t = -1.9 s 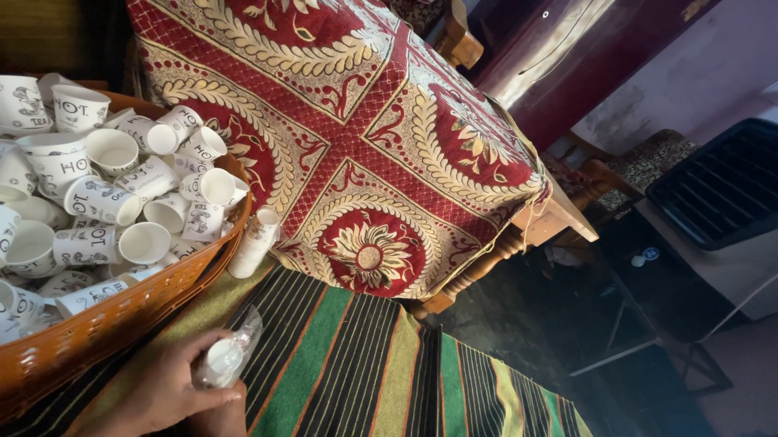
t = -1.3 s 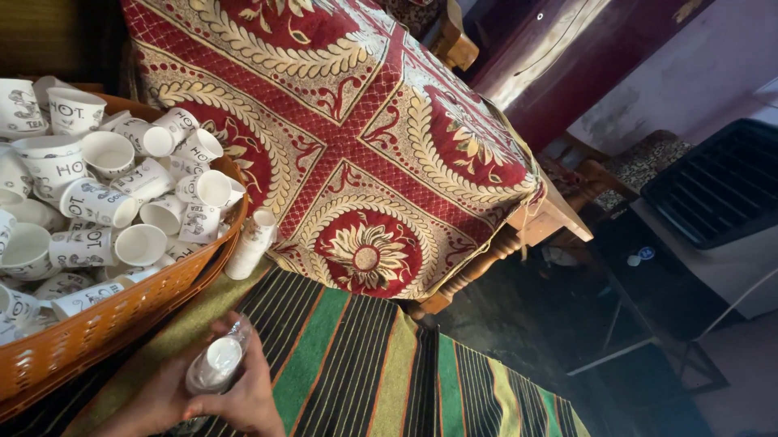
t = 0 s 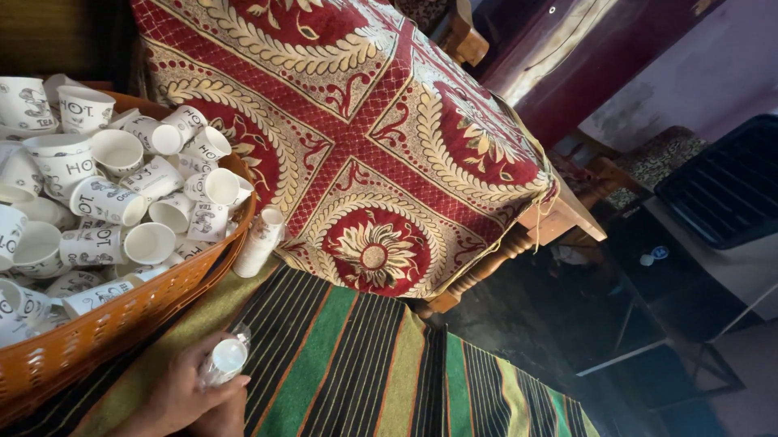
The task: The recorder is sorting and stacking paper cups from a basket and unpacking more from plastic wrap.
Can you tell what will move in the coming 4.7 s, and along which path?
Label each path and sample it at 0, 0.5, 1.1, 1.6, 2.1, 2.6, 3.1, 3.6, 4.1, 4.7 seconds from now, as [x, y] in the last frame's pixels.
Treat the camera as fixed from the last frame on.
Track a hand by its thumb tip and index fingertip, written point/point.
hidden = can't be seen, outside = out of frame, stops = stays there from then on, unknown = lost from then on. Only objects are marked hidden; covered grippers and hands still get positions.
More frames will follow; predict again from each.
stack of paper cups in clear plastic sleeve: [222, 363] [220, 354] [249, 332] [238, 348] [235, 348] [214, 371] [202, 386] [203, 378] [202, 380] [208, 376]
left hand: [246, 378]/[237, 343] [232, 381]/[224, 340] [243, 360]/[195, 388] [243, 373]/[250, 308] [245, 372]/[244, 312] [226, 358]/[232, 316] [230, 345]/[228, 328] [213, 347]/[218, 331] [202, 352]/[219, 331] [214, 331]/[207, 306]

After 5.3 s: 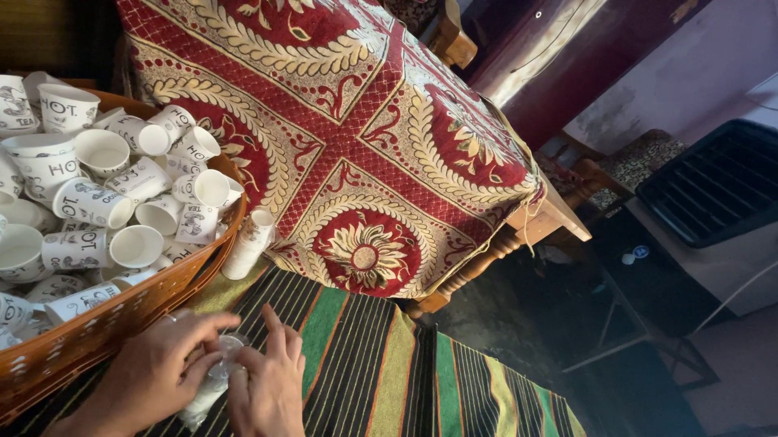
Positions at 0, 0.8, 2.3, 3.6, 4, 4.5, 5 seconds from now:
stack of paper cups in clear plastic sleeve: [212, 381] [215, 375] [217, 362] [258, 310] [292, 265] stops
left hand: [214, 359]/[231, 321] [196, 396]/[221, 358] [225, 382]/[234, 308] [205, 348]/[215, 351] [224, 368]/[224, 367] [229, 395]/[215, 376] [239, 399]/[222, 378]
right hand: [238, 369]/[232, 361] [229, 395]/[214, 374] [242, 370]/[232, 349] [224, 332]/[259, 312] [260, 282]/[305, 264] [257, 280]/[291, 265] [260, 283]/[295, 270]

